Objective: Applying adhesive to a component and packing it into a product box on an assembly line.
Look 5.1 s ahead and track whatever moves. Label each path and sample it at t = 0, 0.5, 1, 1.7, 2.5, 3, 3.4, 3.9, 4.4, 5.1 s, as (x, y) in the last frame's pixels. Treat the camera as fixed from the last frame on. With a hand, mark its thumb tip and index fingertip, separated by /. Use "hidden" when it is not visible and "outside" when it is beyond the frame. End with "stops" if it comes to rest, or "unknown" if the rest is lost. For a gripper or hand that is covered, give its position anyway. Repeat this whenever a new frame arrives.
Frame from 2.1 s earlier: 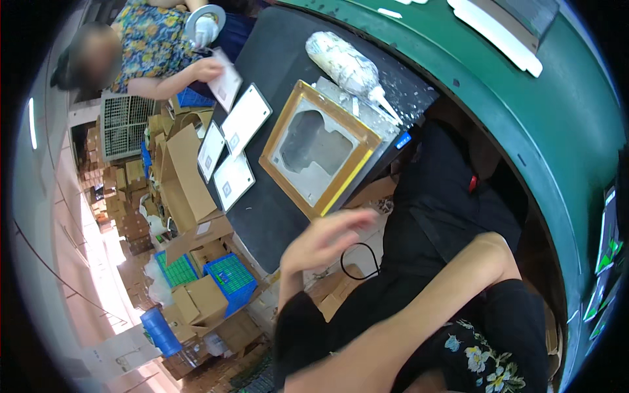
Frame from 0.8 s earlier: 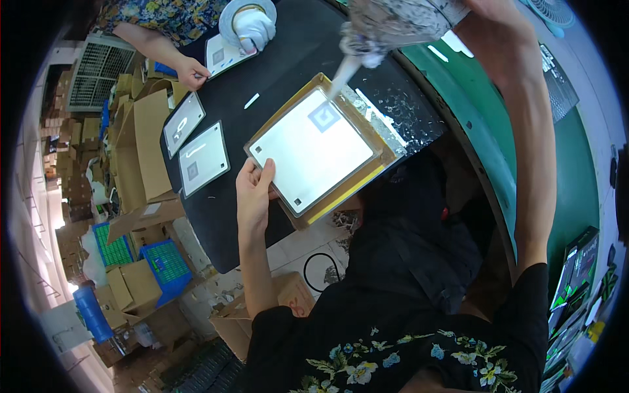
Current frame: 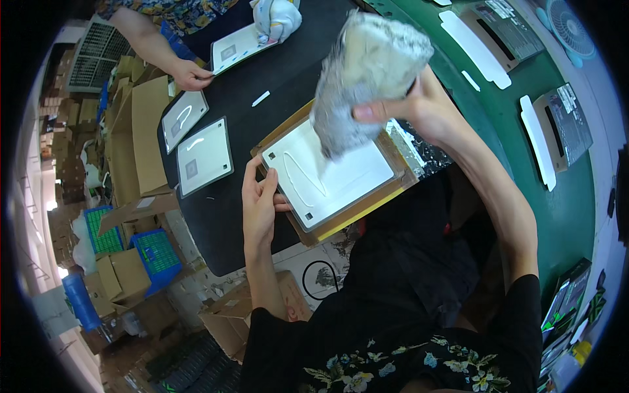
wrapped white glue bottle: (366, 81) (416, 44) (391, 90) (395, 94) (395, 94) (395, 94) (395, 94) (395, 94) (395, 94) (397, 88)
white-backed mouse blister tray: (329, 172) (335, 162) (276, 183) (554, 221) (574, 226) (582, 229) (579, 213) hidden hidden hidden
white-backed mouse blister tray: (239, 48) (239, 48) (239, 48) (239, 48) (239, 48) (239, 48) (239, 48) (239, 48) (239, 48) (268, 137)
black and green mouse box: (562, 126) (562, 126) (562, 126) (558, 193) (559, 206) (540, 221) (533, 213) (547, 230) (564, 283) (563, 293)
left hand: (273, 170)/(272, 156) (275, 174)/(265, 153) (239, 214)/(222, 181) (506, 188)/(501, 156) (558, 215)/(560, 201) (546, 245)/(560, 231) (546, 251)/(564, 243) (538, 264)/(550, 246) (288, 64)/(309, 53) (207, 164)/(208, 163)
right hand: (353, 109)/(346, 61) (397, 72)/(397, 30) (378, 83)/(391, 56) (580, 184)/(586, 176) (589, 215)/(590, 206) (606, 229)/(586, 208) (587, 225)/(594, 214) (555, 214)/(556, 203) (589, 227)/(592, 218) (389, 85)/(401, 72)

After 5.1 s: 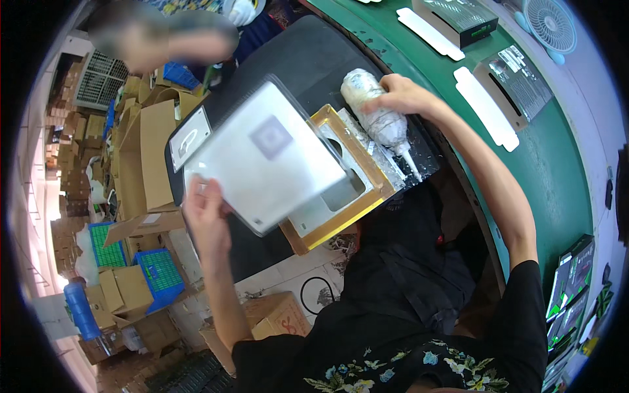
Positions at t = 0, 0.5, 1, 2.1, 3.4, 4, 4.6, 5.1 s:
wrapped white glue bottle: (376, 111) (375, 75) (325, 116) (407, 76) (377, 110) stops
white-backed mouse blister tray: (265, 157) (314, 184) (318, 188) (306, 184) (497, 175) (511, 176) (527, 182) (539, 187)
black and green mouse box: (513, 86) (513, 86) (513, 86) (513, 86) (555, 198) (567, 202) (598, 233) (574, 216)
left hand: (215, 178)/(216, 178) (270, 188)/(277, 188) (272, 182)/(279, 186) (261, 191)/(259, 178) (487, 156)/(486, 140) (514, 161)/(510, 147) (544, 225)/(555, 211) (532, 224)/(552, 209)
right hand: (367, 109)/(380, 96) (400, 88)/(377, 42) (321, 141)/(317, 101) (407, 79)/(399, 61) (570, 190)/(574, 179) (571, 187)/(575, 179) (609, 212)/(594, 188) (589, 214)/(575, 215)

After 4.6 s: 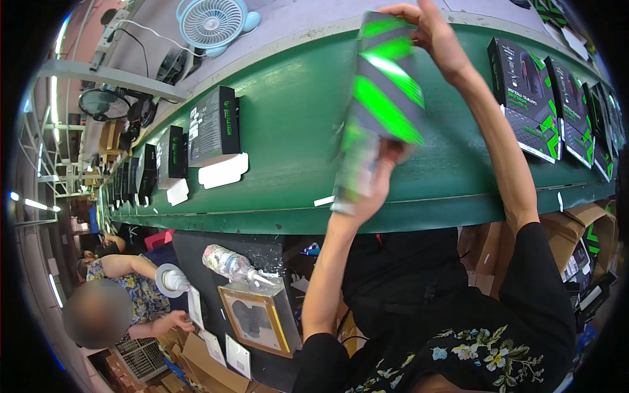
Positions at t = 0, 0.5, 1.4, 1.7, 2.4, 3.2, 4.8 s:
wrapped white glue bottle: (230, 264) (230, 264) (230, 264) (230, 264) (227, 254) (215, 318) (230, 265)
white-backed mouse blister tray: (348, 135) (362, 114) hidden hidden hidden hidden hidden
white-backed mouse blister tray: (196, 308) (196, 308) (196, 308) (196, 308) (205, 328) (278, 317) (261, 343)
black and green mouse box: (381, 103) (367, 138) (437, 98) (524, 90) stops
left hand: (383, 158)/(377, 127) (397, 150)/(389, 112) (344, 307)/(348, 289) (221, 331)/(213, 318) (206, 356)/(198, 351) (250, 339)/(258, 341) (250, 369)/(237, 362)
right hand: outside/(381, 19) (414, 41)/(404, 76) (406, 91)/(401, 83) (336, 82)/(326, 69) (221, 258)/(230, 245) (229, 330)/(206, 312) (216, 268)/(218, 237)

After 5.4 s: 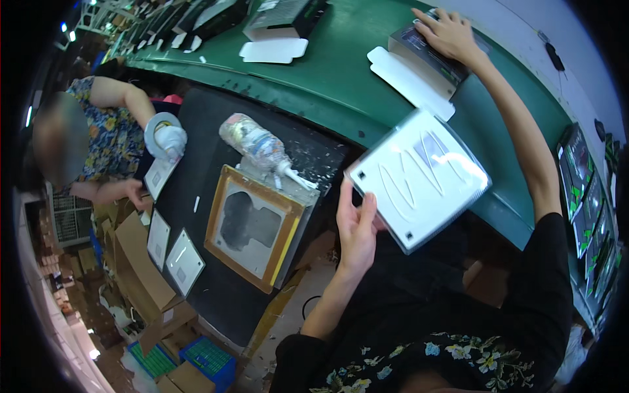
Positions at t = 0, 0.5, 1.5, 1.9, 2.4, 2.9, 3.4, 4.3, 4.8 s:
white-backed mouse blister tray: (418, 179) (433, 128) (497, 98) hidden hidden hidden hidden hidden hidden
black and green mouse box: (433, 55) (493, 101) (502, 128) (515, 127) (504, 143) (504, 143) (504, 143) (504, 143) (537, 139)
left hand: (368, 193)/(358, 166) (397, 120)/(388, 104) (512, 156)/(521, 130) (516, 166)/(522, 149) (439, 218)/(444, 210) (318, 198)/(312, 185) (319, 199)/(312, 187) (330, 262)/(327, 249) (204, 205)/(210, 187)
right hand: (416, 25)/(417, 10) (499, 75)/(496, 60) (549, 72)/(531, 71) (513, 89)/(521, 64) (435, 383)/(417, 380) (449, 344)/(428, 355) (477, 327)/(441, 338) (437, 214)/(417, 205) (488, 115)/(492, 97)

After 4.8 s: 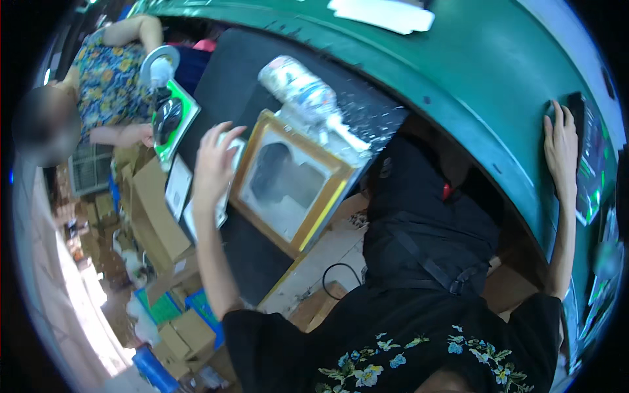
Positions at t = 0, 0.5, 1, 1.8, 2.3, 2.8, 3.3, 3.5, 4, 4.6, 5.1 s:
wrapped white glue bottle: (301, 91) (301, 91) (310, 43) (236, 116) (255, 84) (282, 52) (311, 90) stops
white-backed mouse blister tray: (231, 169) (187, 182) (285, 185) (293, 192) (288, 188) (274, 190) (291, 214) (427, 168) (473, 104) (495, 91) (516, 88)
black and green mouse box: (587, 157) (606, 191) stops
black and green mouse box: outside outside outside outside outside outside outside (477, 7) (543, 87) (549, 88) (561, 87)
left hand: (232, 155)/(241, 135) (158, 198)/(155, 194) (238, 209)/(241, 208) (249, 210)/(249, 201) (247, 212)/(246, 202) (241, 219)/(228, 202) (258, 257)/(232, 231) (368, 196)/(343, 161) (436, 93)/(421, 70) (477, 75)/(464, 57) (534, 79)/(529, 62)
right hand: (546, 116)/(552, 100) (348, 100)/(358, 76) (304, 43)/(309, 40) (246, 142)/(234, 108) (264, 106)/(251, 67) (265, 62)/(277, 32) outside outside (561, 68)/(557, 54) (566, 70)/(562, 61) (573, 66)/(573, 56)

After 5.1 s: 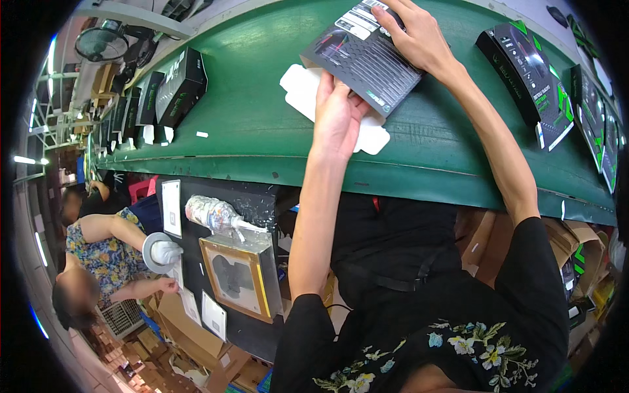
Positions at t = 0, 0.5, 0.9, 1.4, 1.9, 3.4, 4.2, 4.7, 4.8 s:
white-backed mouse blister tray: (346, 95) (363, 73) (377, 56) hidden hidden hidden hidden hidden hidden
white-backed mouse blister tray: (176, 273) (176, 273) (176, 273) (176, 273) (176, 273) (176, 273) (176, 273) (208, 288) (198, 288)
black and green mouse box: (369, 57) (391, 86) (379, 82) (380, 98) (380, 112) (422, 115) hidden hidden hidden
left hand: (352, 71)/(346, 54) (393, 126)/(390, 98) (410, 100)/(411, 62) (409, 123)/(405, 96) (426, 142)/(423, 118) (316, 211)/(301, 207) (286, 320)/(291, 309) (194, 277)/(197, 273) (184, 287)/(183, 283)
right hand: (379, 10)/outside outside/(397, 5) (427, 13)/(410, 16) (353, 77)/(340, 41) (356, 75)/(346, 51) (318, 155)/(303, 132) (339, 149)/(326, 136) (330, 157)/(318, 146) (322, 163)/(309, 153)

